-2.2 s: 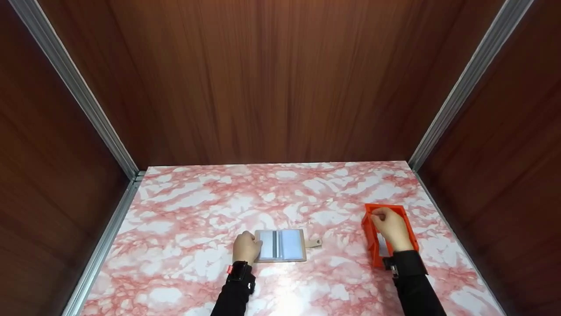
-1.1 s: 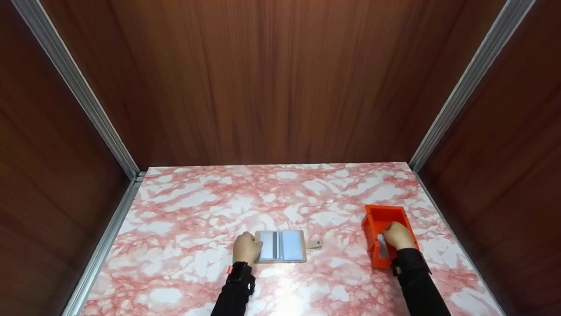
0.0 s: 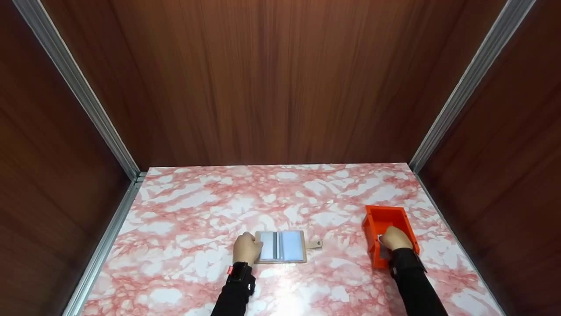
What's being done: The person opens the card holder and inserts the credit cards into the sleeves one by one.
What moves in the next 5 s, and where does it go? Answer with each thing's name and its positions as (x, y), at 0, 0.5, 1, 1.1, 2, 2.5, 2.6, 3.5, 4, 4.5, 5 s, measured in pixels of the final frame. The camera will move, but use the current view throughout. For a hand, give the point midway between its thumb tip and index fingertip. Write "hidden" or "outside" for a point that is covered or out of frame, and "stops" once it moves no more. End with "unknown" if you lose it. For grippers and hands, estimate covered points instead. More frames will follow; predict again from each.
white credit card: (384, 246) (384, 245) (385, 245) (385, 245) (385, 243) (387, 240) (387, 239) (384, 226) (366, 223) (349, 225) (336, 227)
right hand: (388, 238) (388, 237) (390, 235) (390, 235) (393, 233) (399, 229) (400, 228) (396, 215) (378, 212) (361, 213) (347, 216)

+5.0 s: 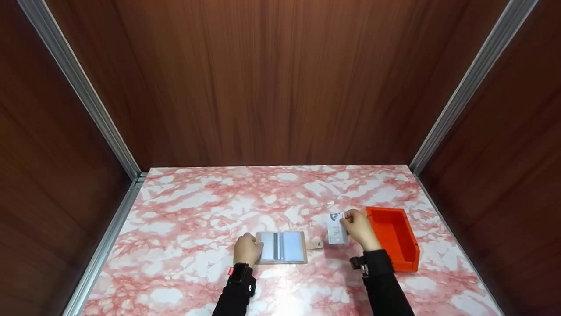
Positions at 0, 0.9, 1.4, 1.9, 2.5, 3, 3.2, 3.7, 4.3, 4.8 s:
white credit card: (337, 228) (316, 236) (307, 238) (298, 241) (291, 241) (289, 240) (289, 240) (282, 238) (276, 240) (274, 244)
left hand: (263, 239) (263, 240) (266, 237) (277, 233) (284, 233) (285, 234) (285, 234) (279, 231) (274, 234) (272, 236)
right hand: (348, 217) (326, 225) (317, 226) (309, 229) (303, 230) (300, 228) (300, 228) (302, 228) (306, 233) (307, 238)

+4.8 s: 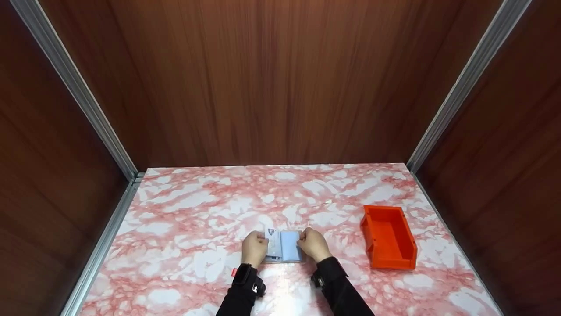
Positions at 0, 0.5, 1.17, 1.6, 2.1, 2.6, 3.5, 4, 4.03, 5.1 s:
white credit card: (273, 243) (274, 245) (276, 244) (279, 245) (283, 245) (286, 245) (289, 246) stops
left hand: (270, 236) (271, 238) (272, 238) (275, 239) (278, 239) (282, 239) (286, 240) (284, 238) (284, 238) (259, 232)
right hand: (305, 237) (305, 239) (306, 240) (306, 240) (306, 239) (307, 239) (307, 238) (307, 239) (307, 239) (320, 232)

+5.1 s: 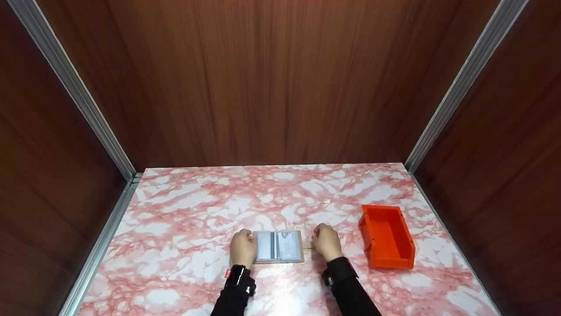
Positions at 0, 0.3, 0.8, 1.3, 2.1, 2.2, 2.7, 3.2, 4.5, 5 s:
beige card holder with clear sleeves: (278, 247) (278, 247) (278, 247) (278, 246) (278, 246) (279, 245) (283, 244) (289, 244) stops
left hand: (258, 231) (256, 233) (255, 238) (257, 240) (260, 238) (261, 237) (269, 232) (285, 231) (291, 242) (291, 243)

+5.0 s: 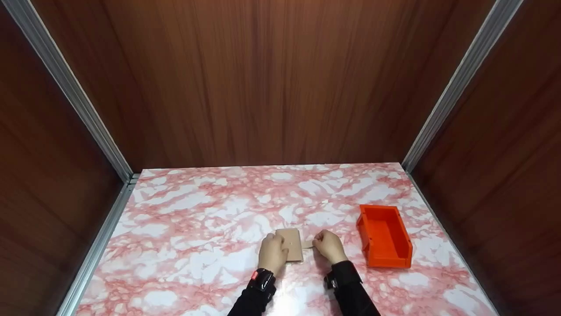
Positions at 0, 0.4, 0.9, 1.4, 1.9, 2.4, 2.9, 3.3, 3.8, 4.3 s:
right hand: (320, 238) (320, 238) (312, 234) (304, 234) (300, 236) (298, 238) (297, 239) stops

